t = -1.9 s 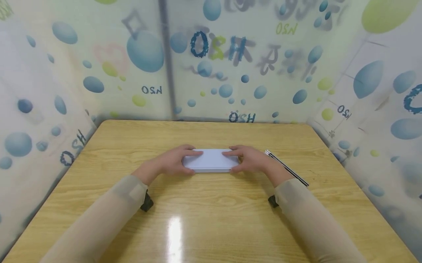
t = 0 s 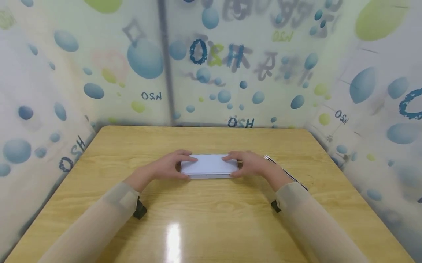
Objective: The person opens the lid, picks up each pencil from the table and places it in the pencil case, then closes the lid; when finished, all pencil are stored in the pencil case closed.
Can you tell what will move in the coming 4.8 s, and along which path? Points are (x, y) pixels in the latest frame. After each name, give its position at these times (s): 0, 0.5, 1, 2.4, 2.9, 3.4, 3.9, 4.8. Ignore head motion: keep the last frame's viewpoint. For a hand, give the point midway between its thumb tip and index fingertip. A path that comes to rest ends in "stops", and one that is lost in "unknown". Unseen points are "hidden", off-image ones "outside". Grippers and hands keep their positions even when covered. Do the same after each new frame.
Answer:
pale blue pencil case: (210, 166) (209, 166) (210, 165) (209, 158) stops
left hand: (190, 169) (187, 165) (186, 156) (183, 139) (182, 138) (182, 141) (181, 144) (184, 164)
right hand: (223, 167) (226, 161) (236, 169) (230, 170) stops

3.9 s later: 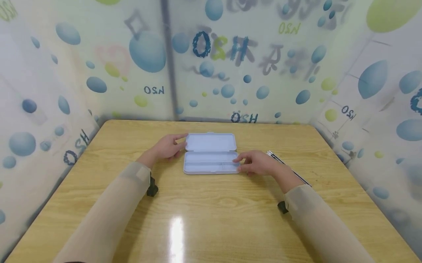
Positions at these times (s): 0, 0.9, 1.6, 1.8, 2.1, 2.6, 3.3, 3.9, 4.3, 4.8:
left hand: (184, 140) (186, 159) stops
right hand: (232, 167) (232, 167) (232, 167) (239, 163) (260, 158) (282, 161) stops

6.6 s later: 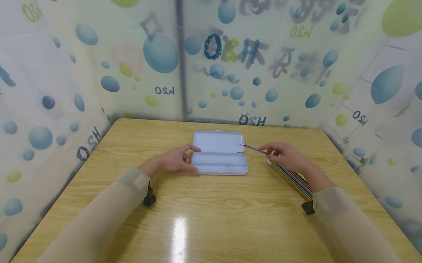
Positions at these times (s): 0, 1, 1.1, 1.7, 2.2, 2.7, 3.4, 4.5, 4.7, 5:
dark striped pencil: (265, 153) (229, 155) (227, 155) (222, 159) (221, 160) hidden hidden hidden hidden hidden
right hand: (260, 154) (229, 157) (227, 157) (222, 159) (219, 159) (219, 159) (236, 158) (284, 165) stops

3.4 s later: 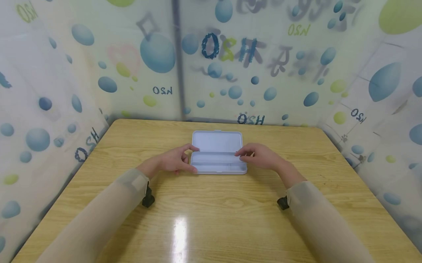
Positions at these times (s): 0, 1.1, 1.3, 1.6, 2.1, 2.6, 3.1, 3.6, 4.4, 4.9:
dark green striped pencil: (296, 172) (296, 172) (296, 172) (297, 172) (298, 171) (299, 168) (300, 169) (303, 164) (272, 153) (254, 153)
right hand: (235, 157) (283, 163) (285, 164) (285, 164) (286, 163) (287, 162) (293, 167) (297, 161) (266, 153) (248, 153)

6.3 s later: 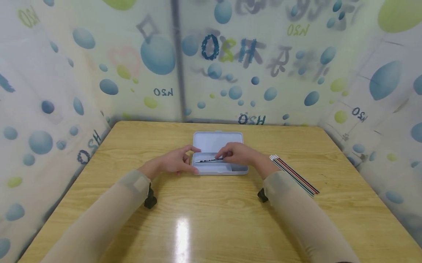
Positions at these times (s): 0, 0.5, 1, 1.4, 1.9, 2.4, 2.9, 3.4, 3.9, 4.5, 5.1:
dark striped pencil: (297, 174) (297, 174) (297, 174) (297, 174) (297, 174) (297, 174) (298, 171) (297, 170) (297, 169) (296, 165) (298, 158)
right hand: (216, 160) (217, 159) (233, 157) (262, 157) (288, 161) (288, 165) (288, 165) (288, 162) (287, 164) (288, 162) (291, 158)

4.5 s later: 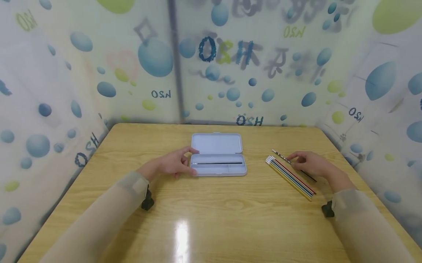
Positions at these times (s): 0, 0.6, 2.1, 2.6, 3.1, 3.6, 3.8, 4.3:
dark striped pencil: (294, 165) (296, 159) (238, 155) (222, 160) (217, 160) stops
right hand: (286, 163) (289, 159) (231, 156) (217, 160) (212, 160) (215, 160) (221, 159) (246, 158)

